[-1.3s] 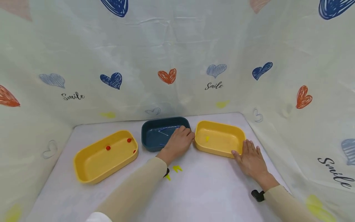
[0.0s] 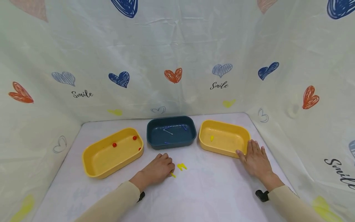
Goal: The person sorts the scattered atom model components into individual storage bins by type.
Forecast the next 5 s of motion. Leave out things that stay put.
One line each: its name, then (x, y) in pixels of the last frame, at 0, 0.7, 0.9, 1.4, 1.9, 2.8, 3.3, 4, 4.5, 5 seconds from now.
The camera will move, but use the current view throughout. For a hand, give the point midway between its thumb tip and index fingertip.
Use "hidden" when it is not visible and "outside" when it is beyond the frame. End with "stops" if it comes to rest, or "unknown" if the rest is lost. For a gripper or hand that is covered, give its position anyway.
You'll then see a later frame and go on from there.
yellow model connector peg: (173, 176) (195, 145) (201, 137) hidden hidden hidden (208, 143) stops
left hand: (169, 176) (191, 145) (198, 140) (207, 136) (207, 138) (208, 138) (198, 137) (180, 158) (178, 166) (178, 167)

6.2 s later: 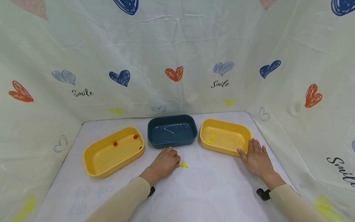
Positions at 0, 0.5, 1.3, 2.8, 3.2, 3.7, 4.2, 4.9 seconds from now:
yellow model connector peg: (182, 165) (185, 158) (208, 139) (213, 137) (212, 143) stops
left hand: (176, 167) (179, 157) (202, 137) (209, 137) (208, 137) (198, 138) (188, 150) (182, 161)

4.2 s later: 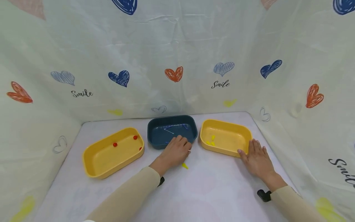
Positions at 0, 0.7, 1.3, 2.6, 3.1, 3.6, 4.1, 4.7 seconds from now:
yellow model connector peg: (185, 166) (185, 166) (185, 166) (191, 155) (202, 141) (209, 136) (212, 137) (211, 139)
left hand: (188, 151) (182, 162) (182, 166) (186, 154) (195, 140) (203, 133) (206, 133) (206, 132)

